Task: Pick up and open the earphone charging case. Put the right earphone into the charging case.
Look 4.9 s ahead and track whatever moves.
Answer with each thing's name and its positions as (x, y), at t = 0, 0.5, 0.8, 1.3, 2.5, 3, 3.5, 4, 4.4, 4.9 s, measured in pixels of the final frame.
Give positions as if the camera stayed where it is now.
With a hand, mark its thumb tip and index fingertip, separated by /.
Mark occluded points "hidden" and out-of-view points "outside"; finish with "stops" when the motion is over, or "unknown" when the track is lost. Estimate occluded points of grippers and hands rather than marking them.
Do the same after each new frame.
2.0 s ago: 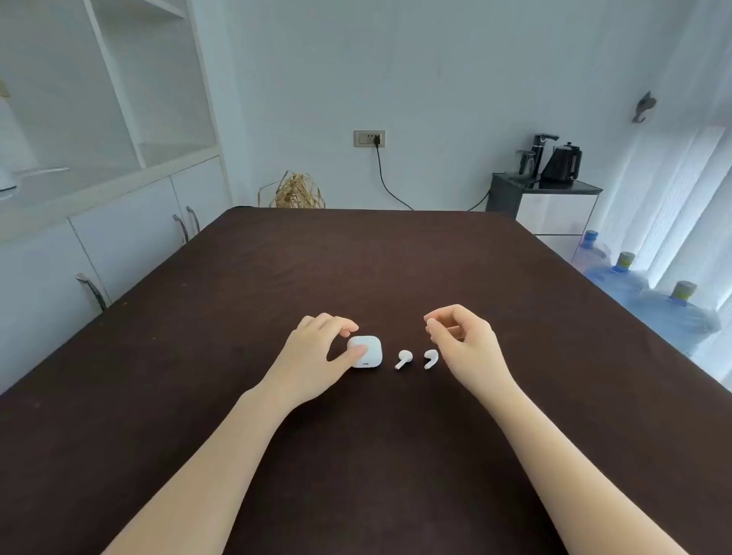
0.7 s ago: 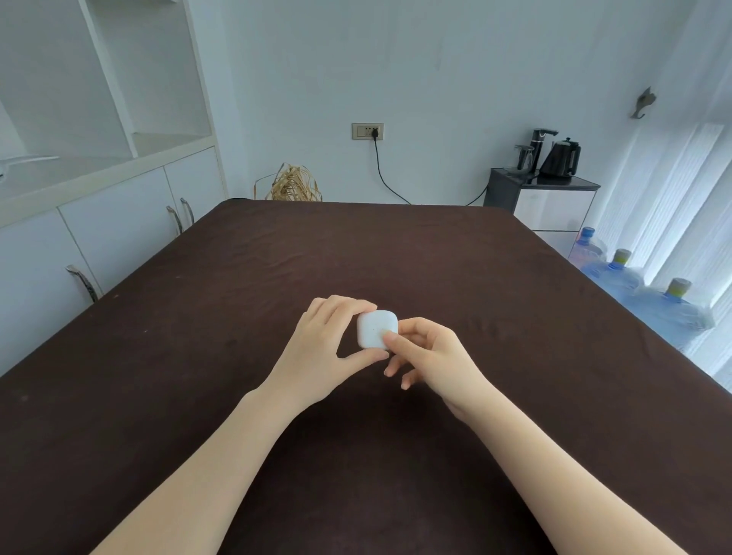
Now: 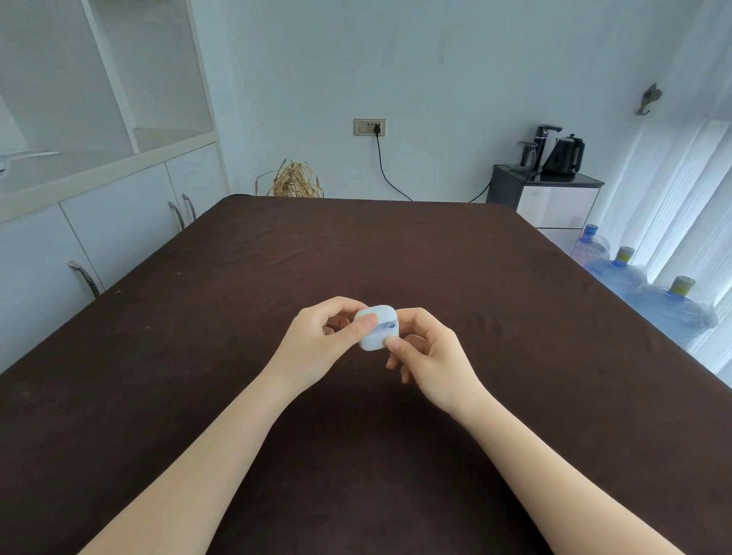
white earphone charging case: (376, 327) (377, 328) (382, 323) (386, 315) (376, 311) (376, 312) (377, 313) (377, 314) (380, 317) (376, 312)
white earphone: hidden hidden hidden hidden (423, 329) (415, 312) (408, 319) (396, 321) (390, 328) (386, 317)
left hand: (373, 314)/(376, 316) (365, 302)/(377, 320) (370, 306)/(383, 313) (370, 322)/(383, 310) (359, 316)/(373, 305) (358, 318)/(371, 303) (360, 319)/(373, 305) (363, 320)/(374, 304) (366, 325)/(376, 309) (360, 320)/(374, 306)
right hand: (389, 339)/(382, 325) (385, 337)/(381, 325) (390, 334)/(385, 321) (395, 329)/(389, 314) (425, 323)/(425, 324) (412, 317)/(410, 304) (407, 327)/(406, 315) (391, 329)/(395, 313) (388, 335)/(389, 321) (420, 332)/(419, 329)

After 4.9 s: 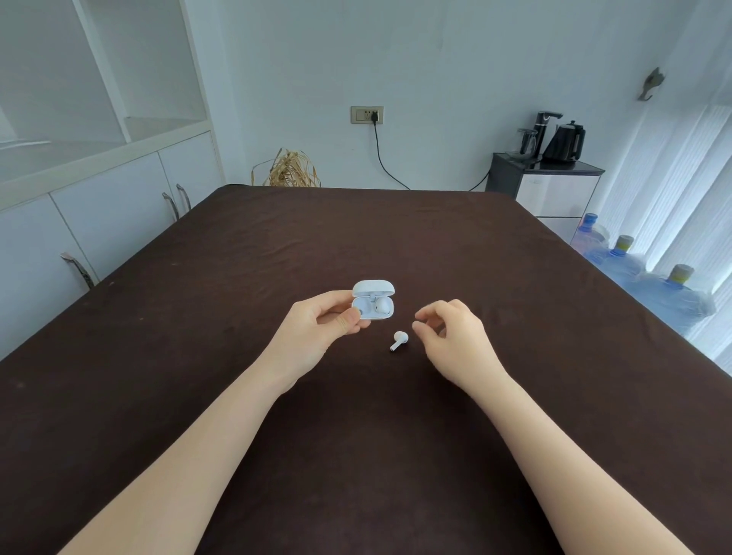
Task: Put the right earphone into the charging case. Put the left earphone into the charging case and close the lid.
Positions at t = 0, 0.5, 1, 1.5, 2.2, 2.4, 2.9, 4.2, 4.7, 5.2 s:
white earphone charging case: (373, 301) (375, 303) (371, 299) (366, 295) (379, 299) (379, 300) (377, 296) (378, 300) (379, 306) (380, 314)
white earphone: (399, 340) (398, 339) (407, 313) (400, 309) (379, 309) (378, 310) (372, 306) (369, 303) (372, 300) hidden
left hand: (356, 309)/(370, 295) (359, 308)/(372, 294) (355, 306)/(368, 293) (349, 304)/(362, 289) (366, 308)/(372, 293) (367, 310)/(374, 296) (363, 309)/(371, 294) (361, 305)/(375, 299) (370, 316)/(379, 304) (369, 318)/(376, 316)
right hand: (417, 321)/(416, 318) (396, 334)/(398, 343) (401, 321)/(398, 306) (389, 318)/(402, 305) (372, 315)/(380, 306) (373, 315)/(379, 305) (385, 306)/(376, 294) (385, 322)/(387, 274) (398, 298)/(391, 282) (395, 305)/(393, 301)

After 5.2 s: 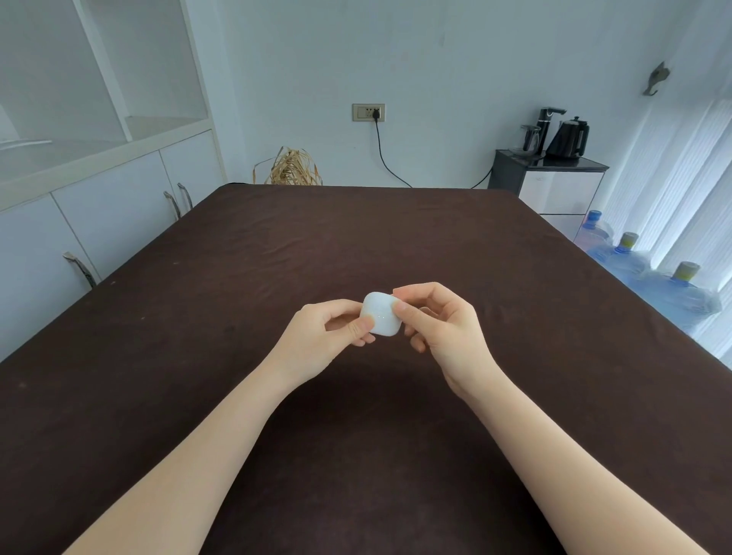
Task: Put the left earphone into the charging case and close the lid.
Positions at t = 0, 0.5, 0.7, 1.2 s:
white earphone charging case: (381, 314) (380, 309) (380, 314) (376, 338)
left hand: (370, 317)/(377, 315) (371, 311)/(372, 299) (371, 319)/(371, 298) (367, 339)/(364, 326)
right hand: (396, 304)/(394, 300) (381, 332)/(387, 287) (382, 330)/(389, 288) (376, 341)/(383, 305)

